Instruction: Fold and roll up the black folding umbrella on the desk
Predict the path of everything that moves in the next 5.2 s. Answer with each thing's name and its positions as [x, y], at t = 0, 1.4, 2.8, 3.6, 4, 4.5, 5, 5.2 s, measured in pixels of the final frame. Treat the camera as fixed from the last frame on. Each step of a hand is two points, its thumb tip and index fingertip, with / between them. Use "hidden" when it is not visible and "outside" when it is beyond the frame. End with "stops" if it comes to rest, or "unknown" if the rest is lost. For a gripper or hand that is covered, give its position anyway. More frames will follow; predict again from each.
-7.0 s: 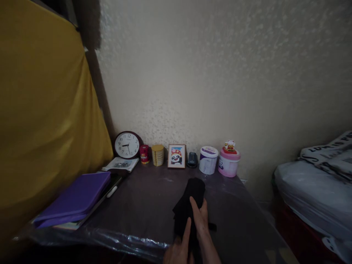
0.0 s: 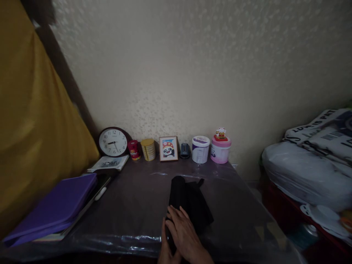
black folding umbrella: [183, 207] [182, 210] [181, 209] [181, 208] [180, 206] [178, 209] stops
left hand: [181, 239]/[165, 220] [179, 235]/[171, 220] [179, 237]/[166, 221] [182, 236]/[166, 216] [180, 236]/[171, 216] [176, 229]/[165, 218] stops
right hand: [168, 221]/[167, 208] [200, 196]/[199, 195] [174, 216]/[171, 208] [173, 219]/[169, 220] [177, 215]/[171, 215] [181, 184]/[179, 178] [196, 196]/[193, 195] [193, 208]/[192, 202]

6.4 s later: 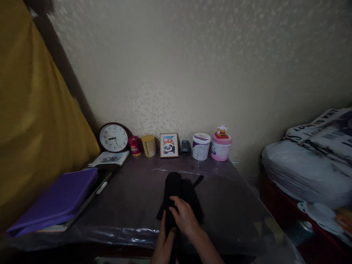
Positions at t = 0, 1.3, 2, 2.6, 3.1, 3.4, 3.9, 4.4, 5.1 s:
black folding umbrella: [177, 204] [175, 201] [175, 203] [173, 205] [173, 206] [173, 206] [173, 203] [172, 203] [170, 203]
left hand: [173, 224]/[165, 212] [172, 226]/[166, 213] [173, 223]/[164, 211] [170, 220]/[161, 211] [170, 221]/[160, 212] [170, 221]/[160, 212] [170, 222]/[161, 212] [169, 223]/[161, 214] [167, 227]/[153, 214]
right hand: [172, 208]/[169, 198] [171, 213]/[165, 213] [183, 176]/[182, 172] [193, 201]/[191, 198] [187, 210]/[190, 199] [185, 209]/[187, 202] [171, 206]/[170, 195] [168, 212]/[164, 204] [167, 218]/[159, 216]

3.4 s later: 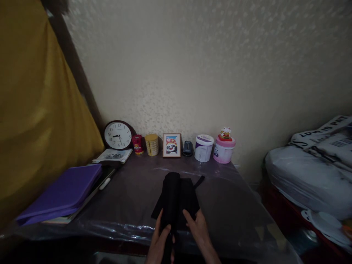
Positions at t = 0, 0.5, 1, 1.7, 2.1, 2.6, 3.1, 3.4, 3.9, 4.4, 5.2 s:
left hand: [171, 221]/[161, 211] [170, 221]/[162, 211] [170, 222]/[162, 213] [168, 226]/[154, 212] [168, 227]/[162, 211] [168, 226]/[161, 211] [167, 224]/[160, 211] [168, 223]/[159, 210] [171, 223]/[162, 209] [174, 222]/[165, 210] [172, 223]/[160, 208]
right hand: [186, 209]/[188, 203] [172, 205]/[171, 194] [169, 211]/[165, 204] [168, 217]/[160, 215] [170, 214]/[164, 215] [167, 186]/[163, 182] [195, 183]/[192, 182] [189, 196]/[186, 194] [179, 207]/[178, 198] [175, 209]/[172, 201] [172, 213]/[165, 212]

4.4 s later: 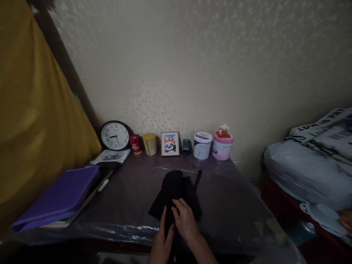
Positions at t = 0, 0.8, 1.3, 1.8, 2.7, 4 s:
right hand: [174, 208]/[171, 200] [171, 212]/[165, 211] [175, 209]/[169, 205] [170, 184]/[167, 180] [193, 189]/[190, 188] [166, 202]/[165, 196]

